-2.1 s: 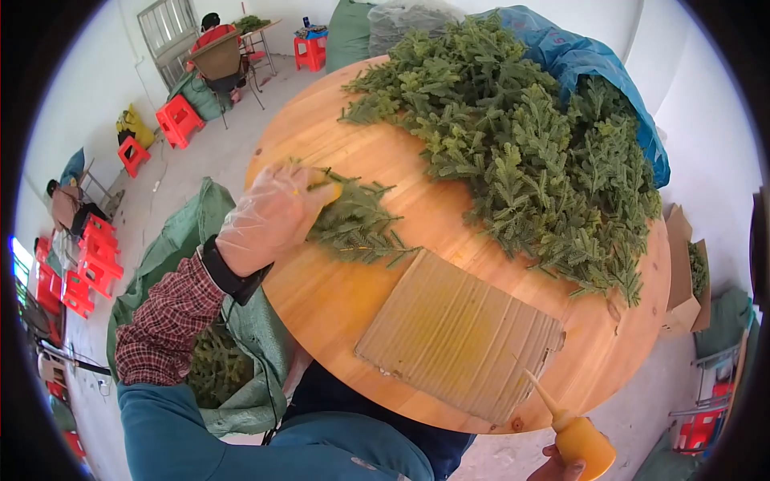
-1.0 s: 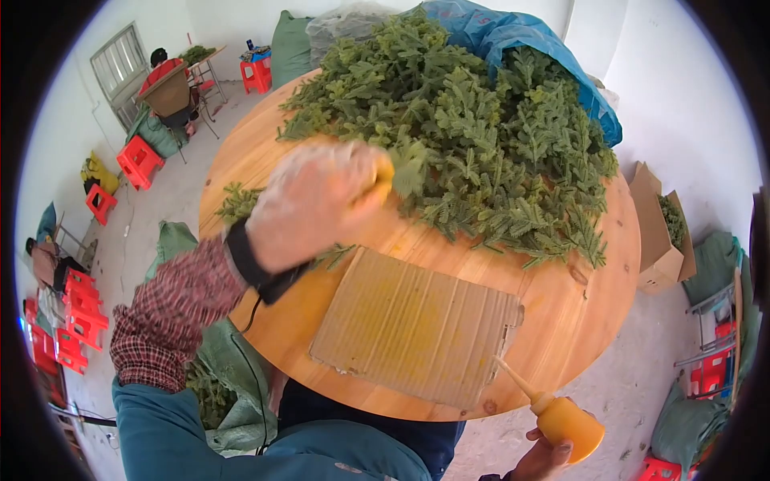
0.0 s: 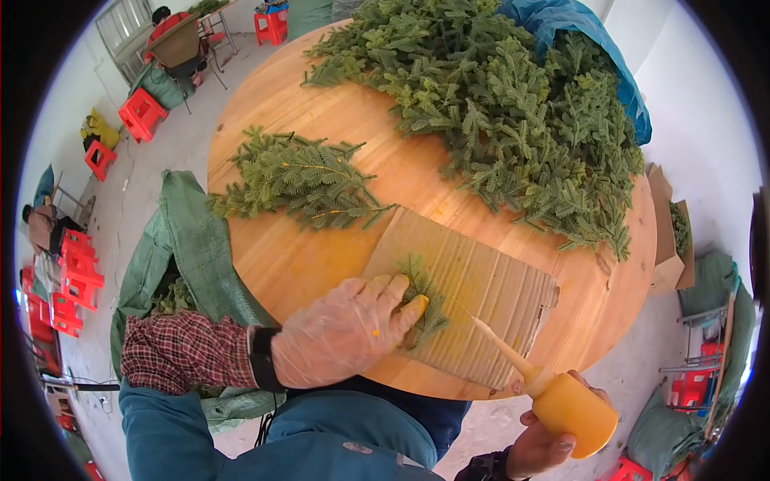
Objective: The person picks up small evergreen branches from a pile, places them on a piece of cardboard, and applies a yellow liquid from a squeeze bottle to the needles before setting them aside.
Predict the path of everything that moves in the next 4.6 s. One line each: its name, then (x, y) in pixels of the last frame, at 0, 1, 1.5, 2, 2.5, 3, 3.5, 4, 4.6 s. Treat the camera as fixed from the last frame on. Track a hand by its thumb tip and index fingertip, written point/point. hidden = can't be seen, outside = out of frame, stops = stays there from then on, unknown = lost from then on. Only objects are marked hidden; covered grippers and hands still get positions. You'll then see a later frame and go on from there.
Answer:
yellow squeeze bottle: (571, 410) (511, 392) (512, 416) (563, 423) (546, 450) (508, 434) (517, 442) (532, 455) (551, 456)
small evergreen sprig: (420, 297) (419, 295) (422, 297) (425, 317) (425, 319) (428, 318) (429, 319) (437, 320) (439, 320)
left hand: (393, 331)/(412, 301) (385, 330)/(395, 300) (389, 326)/(396, 303) (395, 299)/(413, 270) (399, 330)/(415, 278) (393, 331)/(408, 293) stops
right hand: (575, 438)/(596, 384) (484, 419)/(549, 366) (470, 442)/(556, 388) (549, 455)/(594, 398) (519, 478)/(573, 416) (471, 462)/(548, 411) (489, 467)/(553, 414) (500, 480)/(553, 425) (539, 477)/(588, 431)

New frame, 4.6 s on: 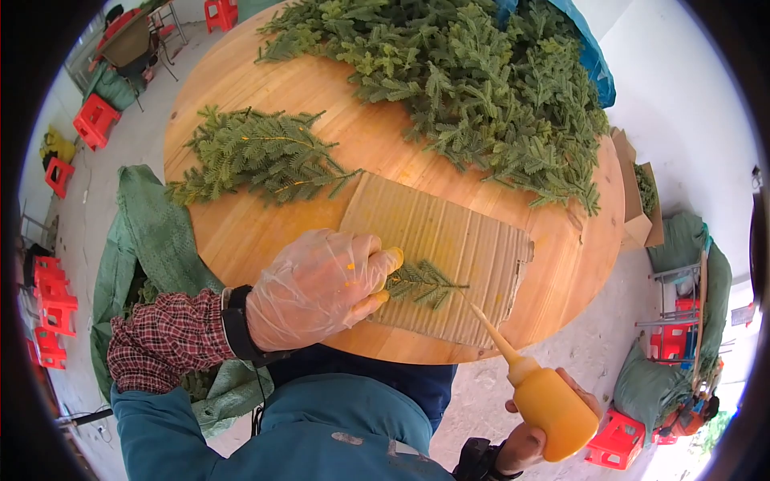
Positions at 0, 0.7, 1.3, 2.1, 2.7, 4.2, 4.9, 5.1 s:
yellow squeeze bottle: (553, 410) (567, 379) (580, 384) (582, 384) (548, 319) (554, 338) (548, 334) (555, 347)
left hand: (374, 298)/(389, 257) (220, 134)/(219, 106) (441, 141)/(426, 122) (375, 220)/(388, 176) (381, 279)/(407, 243) stops
right hand: (548, 432)/(585, 381) (559, 403)/(576, 369) (579, 407)/(587, 363) (584, 405)/(594, 363) (554, 340)/(561, 298) (550, 361)/(569, 319) (537, 350)/(563, 318) (549, 363)/(572, 326)

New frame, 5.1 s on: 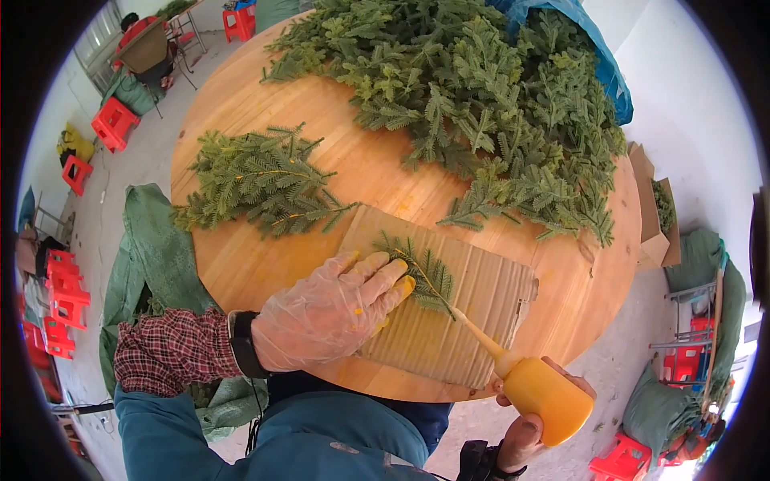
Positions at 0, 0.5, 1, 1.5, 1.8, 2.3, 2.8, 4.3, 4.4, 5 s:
yellow squeeze bottle: (545, 397) (558, 416) (571, 414) (572, 413) (572, 418) (574, 410) (566, 403) (486, 390) (486, 397) (475, 434)
small evergreen sprig: (420, 274) (423, 276) (370, 161) hidden hidden hidden hidden hidden hidden hidden
small evergreen sprig: hidden hidden hidden hidden (494, 202) (473, 199) (404, 299) (407, 286) stops
left hand: (375, 316)/(401, 281) (375, 312)/(407, 276) (294, 179)/(336, 130) (243, 135)/(250, 96) (463, 206)/(450, 189) (439, 212)/(423, 201) (366, 386)/(381, 348) (367, 304)/(392, 264) (366, 305)/(391, 265) (375, 319)/(389, 269)
right hand: (532, 417)/(569, 373) (548, 433)/(576, 390) (564, 437)/(585, 393) (567, 433)/(581, 391) (569, 437)/(583, 395) (571, 430)/(582, 392) (562, 426)/(569, 387) (433, 410)/(528, 372) (434, 419)/(527, 379) (409, 452)/(517, 419)

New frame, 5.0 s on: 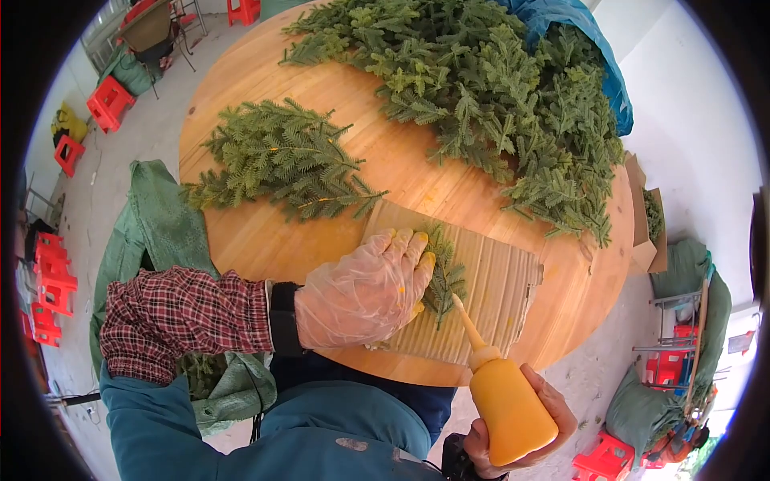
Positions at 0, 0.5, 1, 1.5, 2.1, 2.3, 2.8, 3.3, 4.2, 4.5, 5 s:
yellow squeeze bottle: (511, 408) (503, 432) (511, 449) (558, 430) (564, 405) (567, 399) (576, 408) (583, 406) (571, 375) (570, 364) (575, 366)
small evergreen sprig: (442, 274) (443, 278) (443, 279) (461, 286) hidden hidden hidden hidden hidden hidden hidden
small evergreen sprig: hidden hidden hidden hidden hidden hidden hidden (417, 308) (434, 301) stops
left hand: (402, 305)/(418, 257) (406, 312)/(418, 261) (402, 300)/(414, 258) (422, 273)/(447, 256) (260, 117)/(267, 87) (407, 71)/(397, 64) (477, 96)/(461, 92) (471, 298)/(471, 305) (393, 346)/(424, 315) (394, 342)/(426, 307) (401, 340)/(440, 317)
right hand: (453, 430)/(545, 393) (453, 447)/(535, 424) (464, 476)/(538, 435) (546, 451)/(576, 410) (548, 412)/(576, 394) (553, 406)/(575, 389) (567, 414)/(584, 398) (580, 418)/(591, 391) (586, 399)/(581, 351) (585, 387)/(577, 340) (591, 384)/(583, 345)

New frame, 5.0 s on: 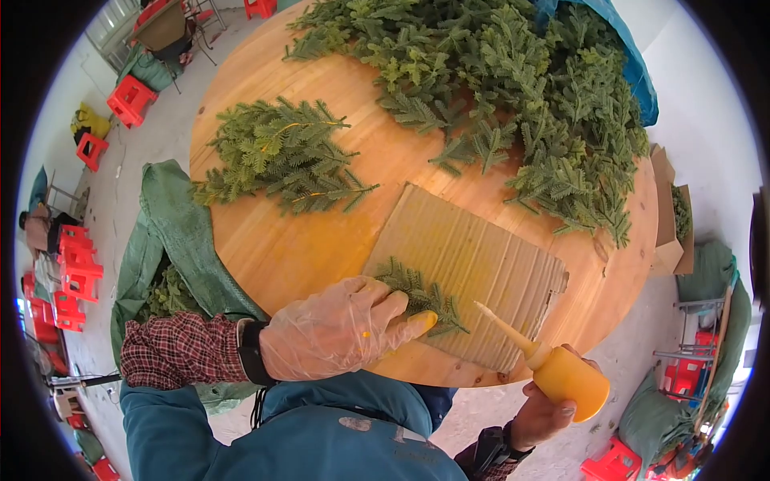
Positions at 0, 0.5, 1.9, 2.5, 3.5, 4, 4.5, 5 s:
yellow squeeze bottle: (569, 381) (556, 389) (523, 421) (540, 425) (557, 416) (558, 425) (555, 428) (572, 423)
small evergreen sprig: (422, 296) (417, 294) (417, 293) (419, 296) (419, 298) (422, 300) (422, 301) (438, 319)
left hand: (382, 336)/(423, 315) (379, 333)/(418, 316) (379, 336)/(412, 314) (379, 334)/(414, 317) (377, 336)/(412, 317) (372, 332)/(414, 321) (378, 335)/(413, 319) (402, 310)/(444, 294)
right hand: (578, 406)/(583, 357) (559, 416)/(576, 360) (486, 449)/(557, 394) (508, 453)/(571, 396) (539, 443)/(581, 388) (555, 447)/(583, 399) (542, 455)/(581, 401) (572, 445)/(591, 398)

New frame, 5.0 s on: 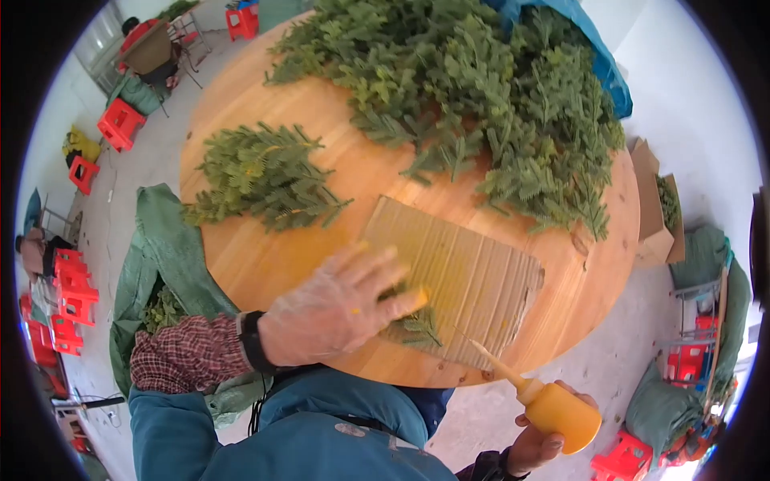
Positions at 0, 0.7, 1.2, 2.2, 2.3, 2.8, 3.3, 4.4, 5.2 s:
yellow squeeze bottle: (561, 415) (552, 393) (554, 403) (554, 399) (552, 397) (549, 389) (536, 385) (478, 360) (514, 402)
small evergreen sprig: (414, 320) (297, 141) hidden hidden hidden hidden hidden hidden hidden
small evergreen sprig: hidden hidden (442, 144) (344, 237) (355, 254) (362, 283) (369, 289) (365, 281) (371, 285)
left hand: (379, 313)/(417, 296) (284, 173)/(291, 141) (404, 152)/(396, 154) (353, 305)/(383, 270) (340, 306)/(360, 270) (346, 337)/(356, 310) (341, 326)/(355, 294) (340, 335)/(356, 304) (346, 338)/(360, 302)
right hand: (562, 436)/(579, 389) (546, 417)/(565, 372) (551, 425)/(566, 379) (556, 420)/(572, 375) (556, 417)/(572, 374) (554, 406)/(569, 365) (540, 406)/(554, 357) (455, 389)/(497, 327) (499, 426)/(541, 374)

